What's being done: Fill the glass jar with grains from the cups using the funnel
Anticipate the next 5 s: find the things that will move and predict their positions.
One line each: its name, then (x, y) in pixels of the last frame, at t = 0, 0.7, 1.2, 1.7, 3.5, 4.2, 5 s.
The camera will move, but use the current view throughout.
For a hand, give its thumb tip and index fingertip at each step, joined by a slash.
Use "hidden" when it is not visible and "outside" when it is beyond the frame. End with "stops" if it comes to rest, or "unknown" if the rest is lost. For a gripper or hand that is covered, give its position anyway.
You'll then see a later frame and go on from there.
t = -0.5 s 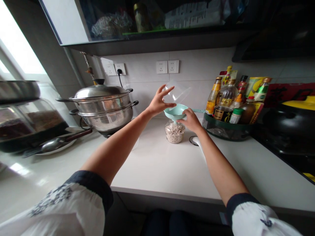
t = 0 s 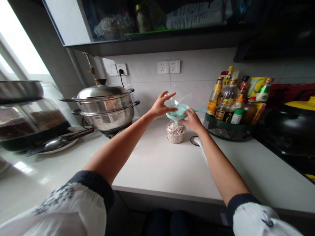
clear plastic cup: (178, 98) (159, 95) (151, 119) (152, 130) (155, 131) stops
left hand: (177, 109)/(175, 91) (152, 96)/(146, 95) (144, 118)/(142, 120) (147, 128)/(143, 132) (177, 115)/(174, 109) (176, 115)/(173, 108) (172, 117)/(170, 114)
right hand: (178, 120)/(183, 116) (178, 118)/(183, 115) (179, 119)/(185, 116) (176, 121)/(180, 118) (180, 116)/(183, 112) (181, 115)/(182, 110) (189, 118)/(179, 107)

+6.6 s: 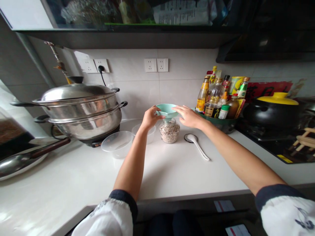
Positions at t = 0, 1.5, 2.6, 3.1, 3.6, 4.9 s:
mint green funnel: (167, 111) (169, 110) (165, 109) (167, 108) (170, 109) (142, 126)
left hand: (164, 117)/(161, 113) (165, 115)/(160, 113) (162, 115)/(158, 113) (162, 116)/(159, 113) (165, 117)/(162, 112) (130, 140)/(130, 135)
right hand: (181, 117)/(170, 108) (183, 109)/(176, 94) (180, 116)/(172, 100) (183, 114)/(174, 104) (186, 109)/(178, 106) (151, 130)/(150, 128)

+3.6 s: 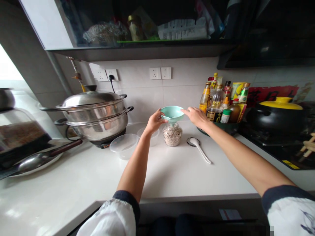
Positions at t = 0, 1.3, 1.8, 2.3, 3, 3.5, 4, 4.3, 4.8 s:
mint green funnel: (173, 113) (147, 129) (147, 130) stops
glass jar of grains: (172, 135) (172, 135) (172, 135) (172, 135) (172, 135) (175, 133) (175, 134) (175, 135) (179, 142)
white plastic spoon: (199, 148) (199, 148) (199, 148) (199, 148) (203, 150) (200, 147) (199, 141) (201, 137) (206, 129)
left hand: (168, 121)/(166, 116) (135, 141)/(136, 137) (139, 144)/(140, 136) (142, 142)/(143, 134) (176, 142)/(178, 137) (179, 138)/(169, 128) unknown
right hand: (188, 114)/(181, 110) (155, 133)/(154, 131) unknown

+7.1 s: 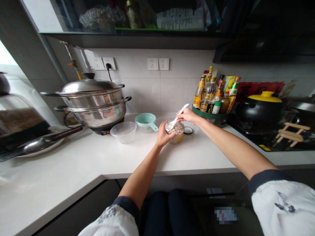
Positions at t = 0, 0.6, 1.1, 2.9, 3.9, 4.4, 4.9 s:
left hand: (178, 134)/(168, 122) (177, 133)/(168, 122) (178, 132)/(168, 122) (178, 129)/(167, 116) stops
right hand: (174, 118)/(177, 117) (178, 115)/(179, 113) (177, 114)/(180, 113) (175, 116)/(178, 118) (181, 115)/(182, 117) stops

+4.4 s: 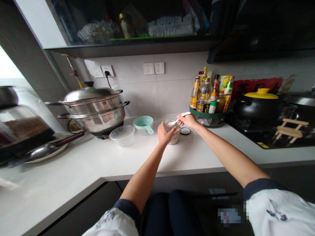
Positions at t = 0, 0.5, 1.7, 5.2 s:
right hand: (176, 117)/(177, 120) (177, 116)/(178, 118) (177, 114)/(179, 115) (185, 126)/(181, 124)

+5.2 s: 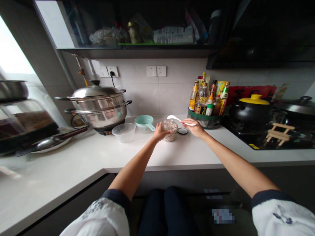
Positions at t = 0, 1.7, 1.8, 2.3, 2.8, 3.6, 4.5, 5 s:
white plastic spoon: (178, 119) (193, 135) stops
round black-rimmed jar lid: (183, 131) (183, 131) (183, 131) (183, 131) (183, 131) (180, 128) (178, 118) (171, 116)
right hand: (183, 125)/(179, 123) (193, 140)/(193, 142) (193, 140)/(193, 141) (194, 141)/(192, 141) (189, 130)/(186, 126) (178, 132)/(179, 124) (178, 125)/(173, 113) (170, 125)/(166, 112)

